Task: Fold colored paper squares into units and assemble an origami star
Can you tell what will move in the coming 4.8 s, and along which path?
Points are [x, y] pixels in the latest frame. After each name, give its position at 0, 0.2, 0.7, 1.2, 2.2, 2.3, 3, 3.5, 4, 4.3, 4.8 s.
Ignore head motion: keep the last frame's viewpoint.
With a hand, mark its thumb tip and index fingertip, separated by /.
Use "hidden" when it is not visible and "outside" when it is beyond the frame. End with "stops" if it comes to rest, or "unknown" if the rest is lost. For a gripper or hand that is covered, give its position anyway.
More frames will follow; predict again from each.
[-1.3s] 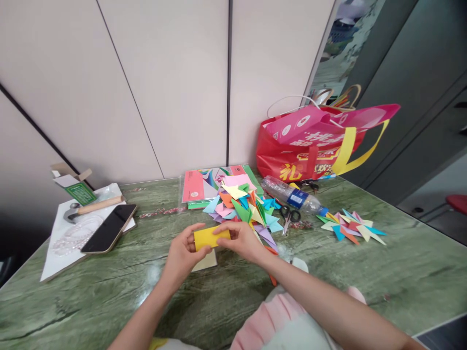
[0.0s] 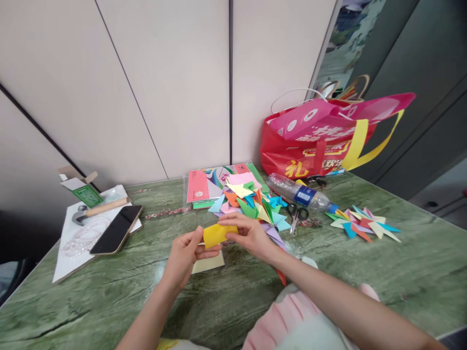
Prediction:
bright yellow paper square: [218, 234] [218, 235] [213, 235] [202, 221] [217, 221] [217, 222] [216, 224] [216, 225] [214, 226] stops
left hand: [207, 229]/[214, 234] [210, 232]/[215, 229] [213, 237]/[216, 233] [202, 230]/[205, 221] [211, 236]/[213, 226] [210, 236]/[212, 227] [212, 237]/[212, 227] [213, 239]/[214, 231] stops
right hand: [227, 236]/[219, 226] [228, 236]/[223, 235] [225, 243]/[218, 239] [211, 262]/[199, 245] [216, 230]/[218, 230] [216, 232]/[218, 231] [216, 237]/[218, 229] [215, 238]/[218, 230] [216, 238]/[217, 231] [215, 239]/[216, 231] [215, 237]/[218, 235]

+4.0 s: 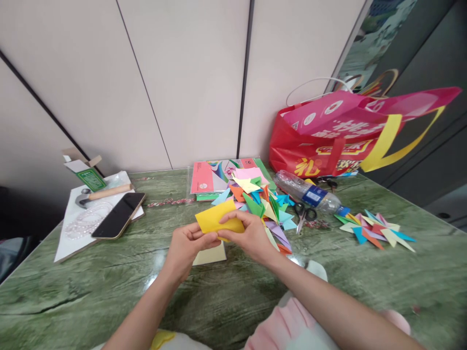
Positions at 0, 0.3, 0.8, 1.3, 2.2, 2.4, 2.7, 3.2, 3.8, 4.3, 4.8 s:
bright yellow paper square: [218, 219] [218, 219] [216, 218] [216, 218] [212, 214] [212, 215] [211, 215] [224, 244] [219, 240] [212, 243] [218, 243]
left hand: [219, 234]/[219, 224] [219, 235]/[220, 225] [218, 233]/[220, 226] [217, 231]/[217, 222] [213, 225]/[212, 217] [212, 226]/[212, 216] [212, 225]/[212, 218] [227, 248]/[228, 245] [216, 230]/[218, 229] [212, 226]/[213, 225] [218, 233]/[217, 227]
right hand: [220, 231]/[221, 224] [219, 232]/[221, 224] [219, 230]/[223, 228] [221, 232]/[223, 222] [223, 233]/[224, 211] [223, 231]/[225, 207] [228, 231]/[224, 210] [225, 226]/[222, 207] [229, 224]/[222, 217] [221, 232]/[212, 225] [219, 230]/[221, 226]

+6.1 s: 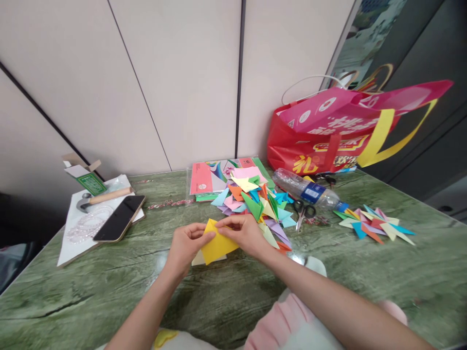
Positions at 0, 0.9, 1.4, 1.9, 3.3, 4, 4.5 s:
bright yellow paper square: [217, 243] [216, 245] [218, 249] [220, 252] [201, 237] [214, 230] [216, 223]
left hand: [218, 237]/[216, 228] [219, 238]/[213, 231] [222, 243]/[215, 237] [224, 247]/[217, 241] [190, 216]/[190, 230] [206, 223]/[205, 216] [210, 229]/[210, 223]

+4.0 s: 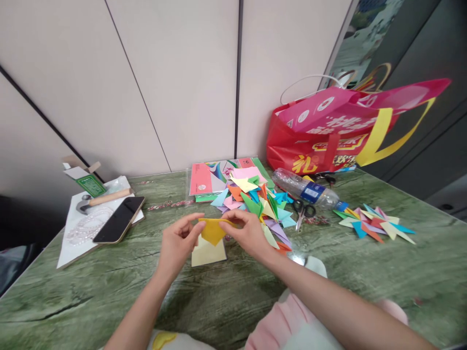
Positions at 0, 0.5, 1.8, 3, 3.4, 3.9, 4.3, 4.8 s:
bright yellow paper square: [213, 230] [215, 224] [216, 215] [216, 214] [218, 214] [218, 214] [217, 214] [217, 218]
left hand: [205, 224]/[204, 217] [209, 230]/[209, 224] [208, 226]/[202, 221] [210, 228]/[204, 225] [212, 230]/[206, 222] [209, 228]/[207, 222] [208, 228]/[206, 223] [213, 233]/[207, 221]

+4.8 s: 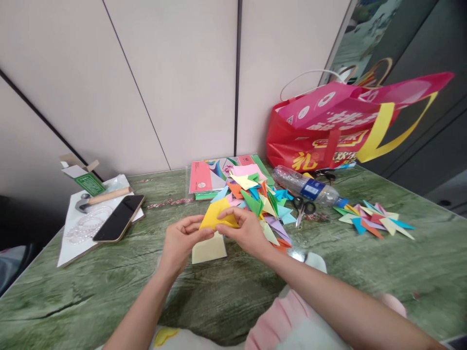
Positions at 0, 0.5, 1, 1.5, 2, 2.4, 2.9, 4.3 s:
bright yellow paper square: [217, 215] [217, 217] [214, 214] [211, 222] [218, 231] [213, 235] [211, 239] [218, 247]
left hand: [213, 230]/[208, 218] [214, 230]/[207, 224] [209, 225]/[199, 217] [206, 229]/[199, 221] [210, 225]/[208, 222] [209, 221]/[212, 221] [210, 223]/[214, 226] [218, 231]/[217, 244]
right hand: [218, 227]/[220, 220] [217, 231]/[224, 212] [221, 225]/[226, 206] [230, 211]/[229, 203] [222, 223]/[217, 217] [219, 225]/[215, 219] [215, 230]/[209, 226] [218, 223]/[211, 224]

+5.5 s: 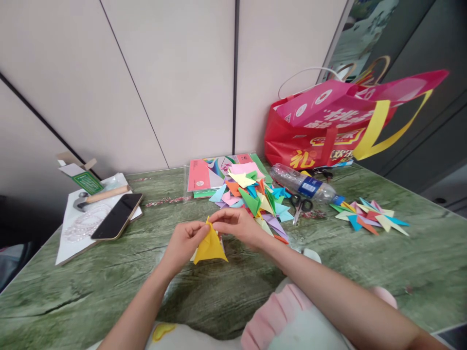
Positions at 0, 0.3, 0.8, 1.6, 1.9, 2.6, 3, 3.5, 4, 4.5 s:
bright yellow paper square: [211, 245] [212, 244] [212, 245] [214, 243] [214, 243] [214, 244] [214, 244] [216, 247] [218, 250] [219, 250]
left hand: [215, 229]/[220, 234] [215, 231]/[218, 236] [217, 230]/[218, 238] [218, 235]/[217, 238] [218, 234]/[217, 238] [220, 238]/[216, 237] [220, 238]/[216, 239] [222, 243]/[214, 249] [223, 245]/[212, 251] [223, 244]/[219, 250]
right hand: [215, 226]/[211, 222] [214, 229]/[211, 225] [213, 229]/[211, 224] [213, 237]/[207, 223] [213, 235]/[207, 222] [213, 234]/[206, 223] [213, 232]/[208, 224] [213, 230]/[210, 224] [213, 228]/[213, 229] [215, 217]/[212, 223]

